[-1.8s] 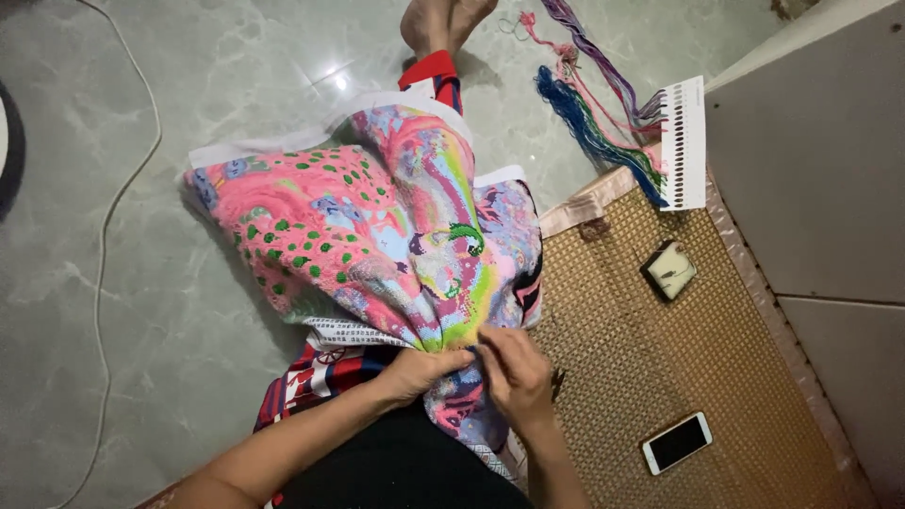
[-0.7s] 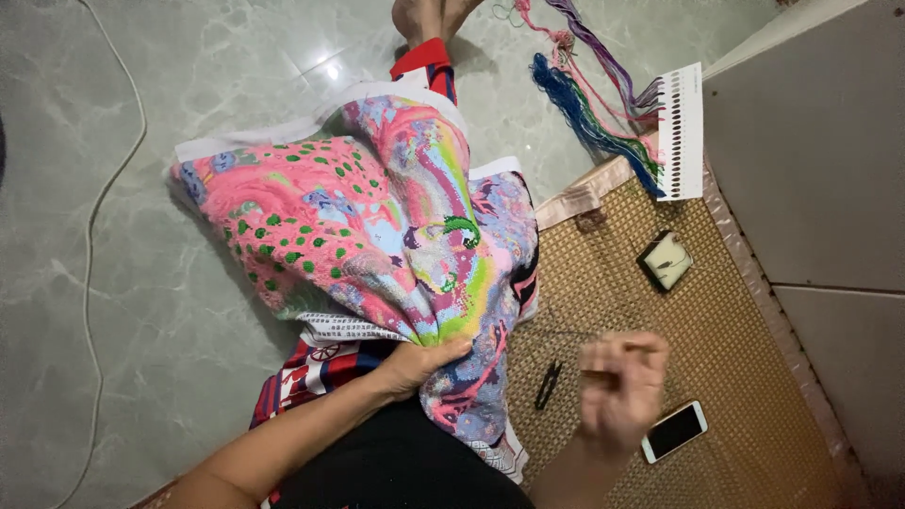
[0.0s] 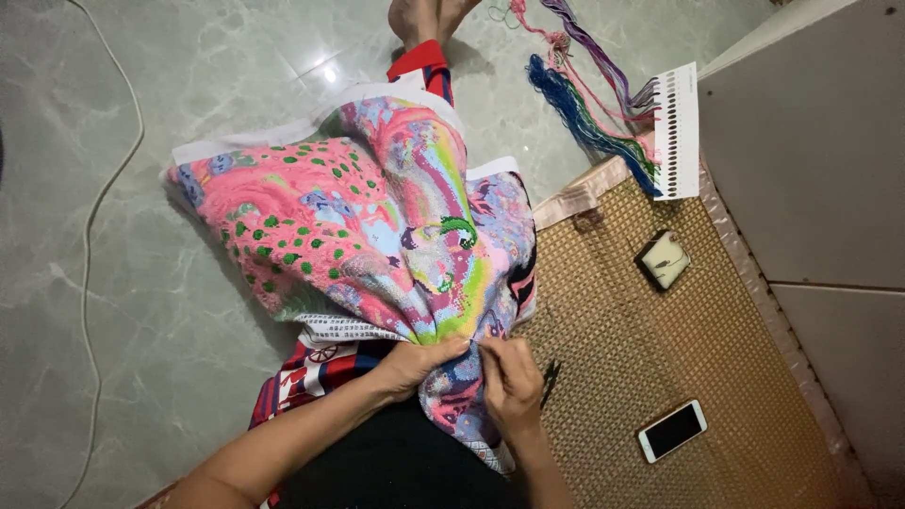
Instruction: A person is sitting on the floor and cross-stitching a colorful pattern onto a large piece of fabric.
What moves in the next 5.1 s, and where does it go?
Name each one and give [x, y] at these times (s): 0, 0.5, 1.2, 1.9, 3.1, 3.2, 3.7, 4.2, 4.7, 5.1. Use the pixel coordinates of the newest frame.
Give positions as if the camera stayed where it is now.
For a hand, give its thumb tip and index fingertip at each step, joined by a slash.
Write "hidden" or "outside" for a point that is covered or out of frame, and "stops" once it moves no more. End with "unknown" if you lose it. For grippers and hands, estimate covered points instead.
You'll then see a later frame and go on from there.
needle with blue thread: [475, 342] [474, 340] [471, 340] [470, 343] hidden hidden [486, 357] [481, 347] stops
left hand: [462, 351]/[461, 345] [462, 351]/[463, 348] [454, 351]/[464, 348] [458, 353]/[466, 352] [467, 366]/[475, 350] [466, 365]/[473, 350] [463, 364]/[470, 360] stops
right hand: [483, 352]/[481, 340] [484, 351]/[479, 340] [477, 350]/[474, 346] [479, 350]/[475, 347] [505, 490]/[521, 504] outside [497, 367]/[491, 358] [491, 358]/[486, 346] stops

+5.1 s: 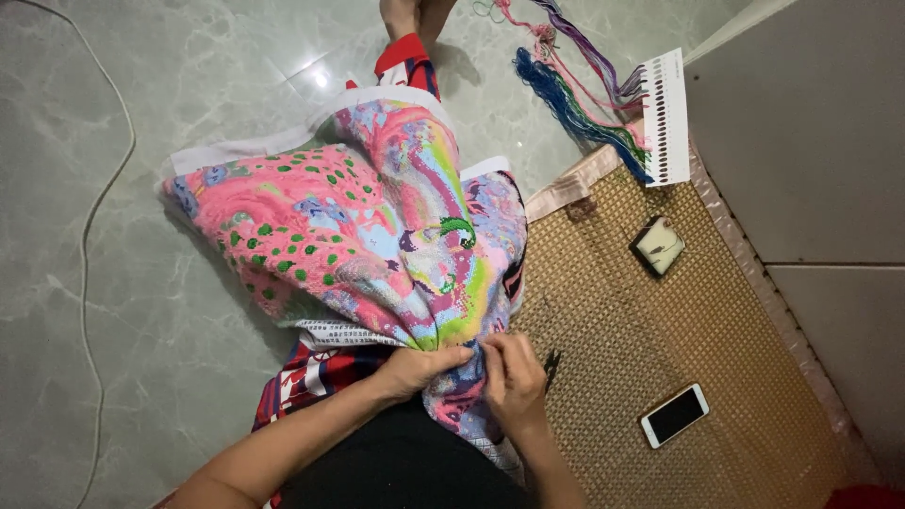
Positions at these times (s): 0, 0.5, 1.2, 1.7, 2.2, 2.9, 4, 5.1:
right hand: [490, 349]/[486, 342] [490, 352]/[485, 340] [486, 350]/[480, 338] [481, 343]/[475, 337] [478, 340]/[472, 334] [516, 310]/[508, 308] [484, 351]/[477, 334] [482, 346]/[476, 333]

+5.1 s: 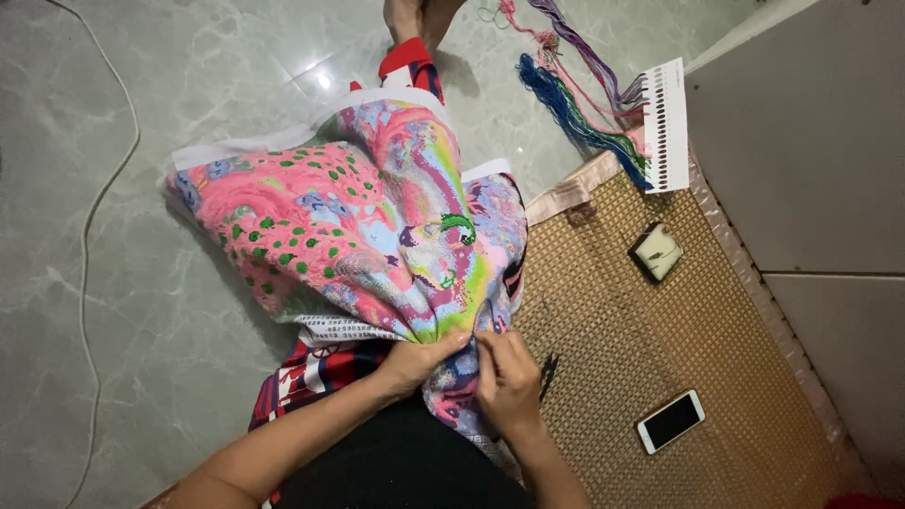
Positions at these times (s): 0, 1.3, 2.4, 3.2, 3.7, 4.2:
needle with blue thread: [474, 334] [470, 341] [489, 352] [467, 366] [473, 353] [478, 341]
left hand: [462, 342]/[464, 342] [457, 345]/[464, 346] [466, 361]/[472, 354] stops
right hand: [482, 346]/[477, 333] [476, 347]/[471, 341] [486, 360]/[493, 355] [472, 384]/[474, 383] [498, 445]/[497, 450] [488, 353]/[483, 340]

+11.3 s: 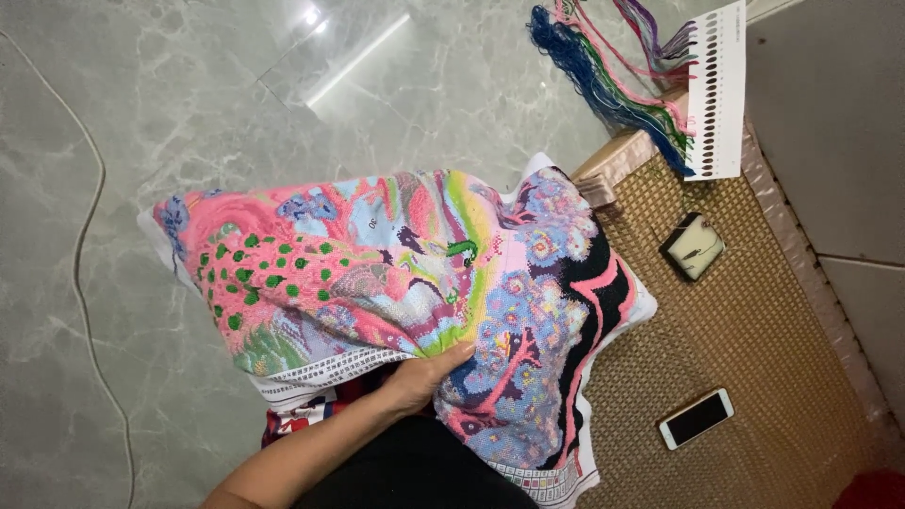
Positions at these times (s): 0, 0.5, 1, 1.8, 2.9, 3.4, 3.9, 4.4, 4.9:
needle with blue thread: hidden hidden hidden [483, 352] [600, 348] [588, 375] [506, 357] [483, 353] [482, 351]

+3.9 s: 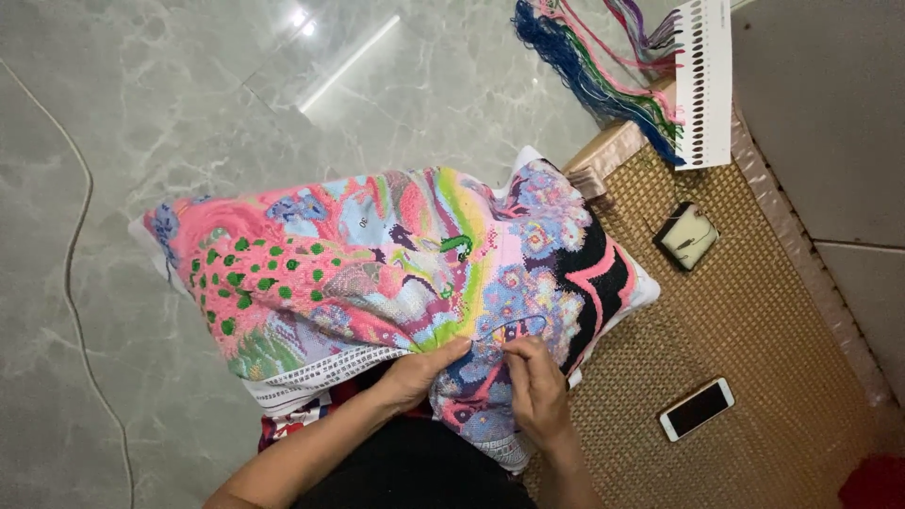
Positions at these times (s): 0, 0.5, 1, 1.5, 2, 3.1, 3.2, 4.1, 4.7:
needle with blue thread: [502, 345] [479, 342] [478, 341] [476, 340] [475, 341] [470, 378] [470, 404] [489, 343] [480, 341]
right hand: [507, 357]/[500, 347] [493, 356]/[485, 341] [494, 354]/[484, 341] [492, 349]/[482, 340] [484, 348]/[478, 339] [469, 381]/[474, 383] [474, 411]/[480, 416] [500, 358]/[494, 341] [498, 358]/[488, 341]

